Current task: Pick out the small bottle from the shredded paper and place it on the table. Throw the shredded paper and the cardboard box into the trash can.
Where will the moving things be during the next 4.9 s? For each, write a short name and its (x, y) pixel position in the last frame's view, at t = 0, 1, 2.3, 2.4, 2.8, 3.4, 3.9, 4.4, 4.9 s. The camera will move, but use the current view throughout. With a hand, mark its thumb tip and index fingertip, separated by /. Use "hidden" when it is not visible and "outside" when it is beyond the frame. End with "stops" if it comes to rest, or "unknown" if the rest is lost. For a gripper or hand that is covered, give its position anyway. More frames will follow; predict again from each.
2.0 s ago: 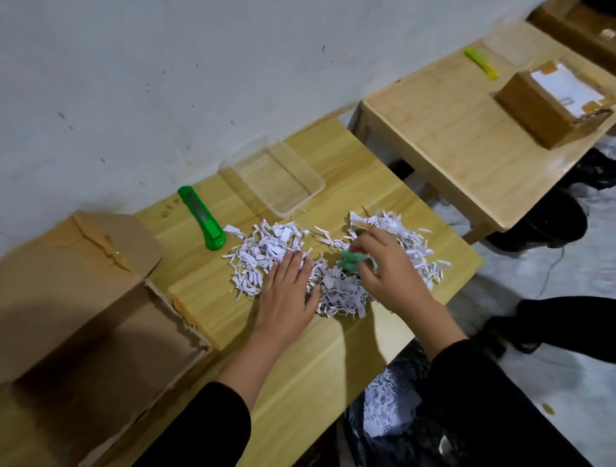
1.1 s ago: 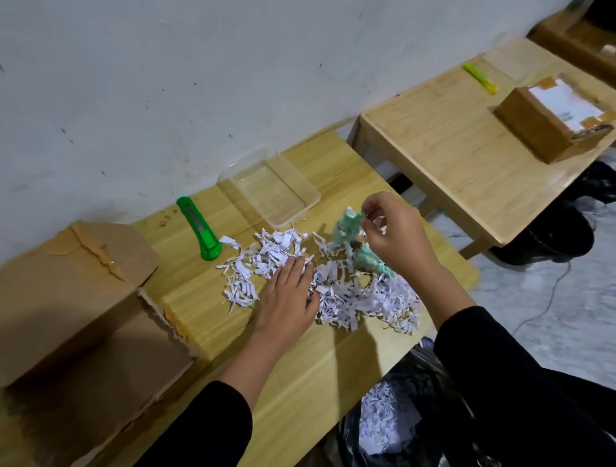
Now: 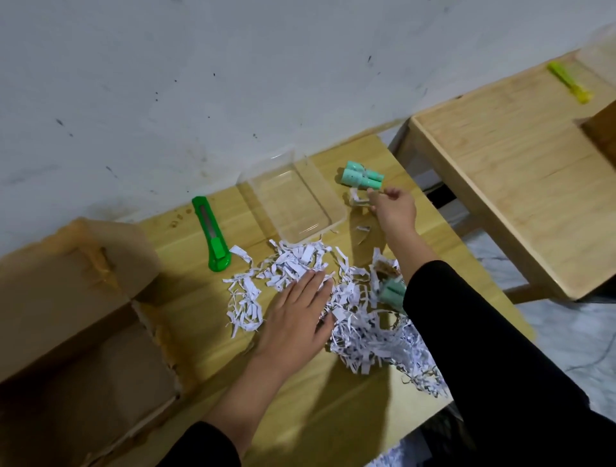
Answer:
bundle of green bottles with red cosmetic tube: (393, 294) (403, 291) (436, 250) (421, 235) (404, 217) stops
pile of shredded white paper: (346, 313) (346, 313) (346, 313) (346, 313) (346, 313) (348, 313) (358, 323) (374, 318) (368, 306)
left hand: (332, 312)/(331, 280) (332, 323)/(333, 288) (333, 323)/(333, 288) (333, 321)/(333, 288) (338, 314)/(337, 286) (287, 286)/(267, 264) (291, 286)/(284, 266) (335, 393)/(308, 274) (375, 379)/(370, 276)
right hand: (367, 190)/(378, 191) (387, 302)/(405, 261) (432, 273)/(460, 252) (419, 249)/(442, 233) (402, 231)/(424, 218) (356, 230)/(350, 217) (326, 275)/(316, 265) (424, 410)/(459, 293) (377, 378)/(397, 268)

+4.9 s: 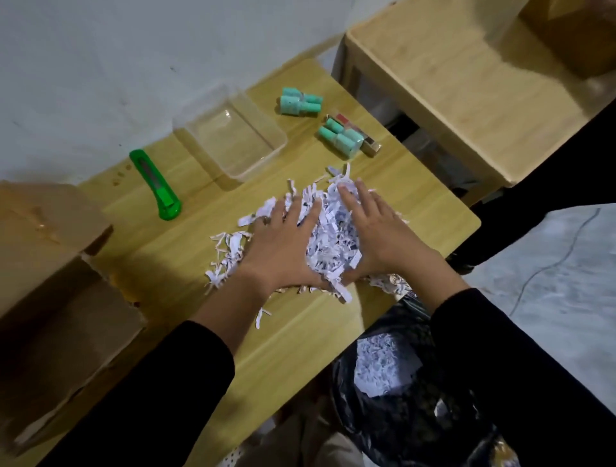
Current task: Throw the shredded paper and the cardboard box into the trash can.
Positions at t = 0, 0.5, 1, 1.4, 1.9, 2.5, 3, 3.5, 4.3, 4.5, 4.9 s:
pile of shredded white paper: (333, 236) (328, 254) (327, 254) (338, 221) (443, 254) (414, 357) (384, 367) stops
small clump of paper shreds: (227, 258) (227, 258) (227, 258) (227, 258) (227, 258) (227, 258) (227, 258) (227, 258) (273, 238) (297, 248) (314, 249)
left hand: (335, 287)/(318, 196) (303, 268)/(319, 216) (276, 257)/(306, 236) (286, 238)/(318, 200) (424, 275)/(469, 241) (458, 385)/(467, 351) (472, 375)/(468, 349) (382, 246)/(370, 217) (216, 322)/(195, 289) (225, 300)/(200, 269) (241, 262)/(217, 235)
right hand: (336, 286)/(341, 182) (335, 283)/(321, 217) (359, 268)/(329, 239) (365, 239)/(353, 225) (504, 301)/(498, 273) (487, 411)/(492, 370) (493, 400)/(494, 373) (422, 290)/(431, 251) (258, 279)/(252, 259) (303, 272)/(295, 240) (342, 272)/(396, 233)

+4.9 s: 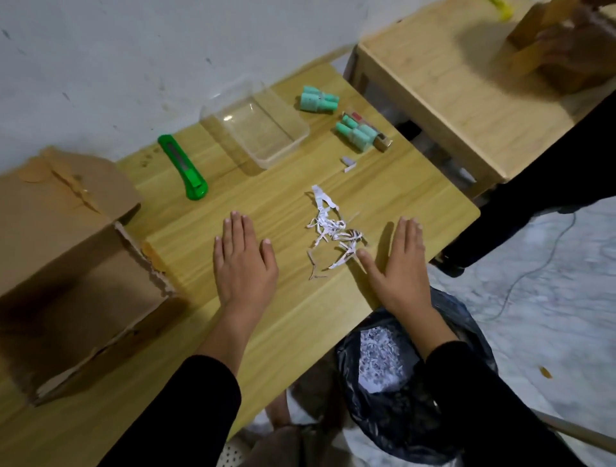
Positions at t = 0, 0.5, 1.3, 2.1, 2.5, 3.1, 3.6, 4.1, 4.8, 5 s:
small clump of paper shreds: (332, 229) (323, 214) (273, 184) (303, 204) (330, 205) (309, 220) (317, 227) (412, 229) (458, 356) (436, 345)
left hand: (263, 240)/(241, 215) (264, 240)/(242, 217) (264, 240)/(243, 217) (264, 239)/(242, 214) (263, 240)/(242, 215) (263, 240)/(242, 215) (263, 239)/(241, 214) (331, 240)/(313, 211) (362, 236)/(342, 207) (362, 236)/(342, 207)
right hand: (360, 247)/(407, 216) (298, 237)/(358, 177) (274, 193)/(271, 170) (319, 208)/(306, 201) (341, 207)/(333, 199) (304, 226)/(308, 213) (327, 235)/(317, 225) (412, 231)/(413, 221) (452, 365)/(461, 356) (450, 360)/(460, 348)

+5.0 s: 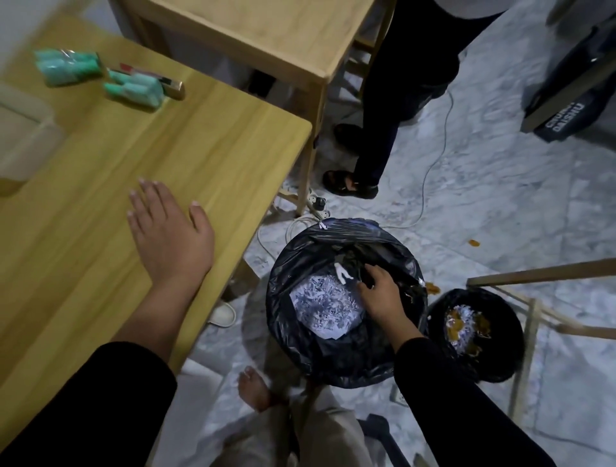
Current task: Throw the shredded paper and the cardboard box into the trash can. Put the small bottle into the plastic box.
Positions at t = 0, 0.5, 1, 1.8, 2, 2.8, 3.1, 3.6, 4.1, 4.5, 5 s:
bundle of small green bottles: (66, 66) (66, 66) (66, 66) (66, 66) (66, 66) (66, 66) (66, 66) (66, 66) (66, 66) (66, 66) (46, 69)
bundle of green bottles with red cosmetic tube: (141, 87) (141, 87) (141, 87) (141, 87) (141, 87) (141, 87) (141, 87) (141, 87) (141, 87) (108, 82) (137, 69)
open brown cardboard box: outside outside outside outside outside (397, 286) (361, 290) (325, 334) hidden hidden hidden
left hand: (190, 205)/(152, 184) (191, 208)/(154, 186) (160, 214)/(128, 189) outside outside (359, 282)/(346, 255) (334, 282)/(323, 273) (317, 180)/(305, 177) outside outside outside
right hand: (358, 282)/(366, 266) (353, 283)/(370, 280) (325, 259)/(338, 239) outside outside (445, 299)/(439, 291) (414, 306)/(411, 300) (370, 186)/(380, 170) (109, 81)/(110, 31) (76, 88)/(69, 21) (34, 81)/(18, 32)

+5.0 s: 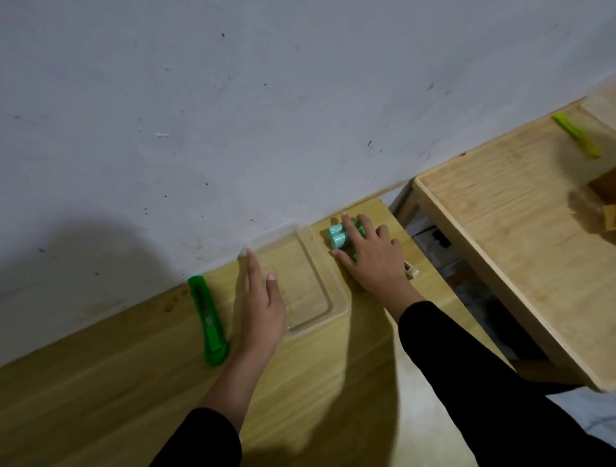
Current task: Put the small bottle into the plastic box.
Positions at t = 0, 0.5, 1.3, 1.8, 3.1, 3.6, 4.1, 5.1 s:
bundle of small green bottles: (342, 235) (343, 232) (348, 232) (291, 238) (271, 277) stops
bundle of green bottles with red cosmetic tube: (408, 270) (408, 267) (411, 274) (303, 275) (311, 292) (326, 251) (313, 272) (306, 254)
left hand: (273, 272)/(248, 245) (274, 275)/(250, 248) (279, 276)/(257, 249) (278, 280)/(252, 252) (278, 286)/(257, 252) (281, 291)/(261, 257) (282, 287)/(261, 256) (279, 280)/(260, 248)
right hand: (334, 249)/(346, 211) (344, 241)/(355, 229) (352, 237)/(359, 231) (298, 239)/(305, 242) (306, 313)/(314, 286) (319, 266)/(333, 249) (307, 288)/(317, 282) (307, 271)/(316, 247)

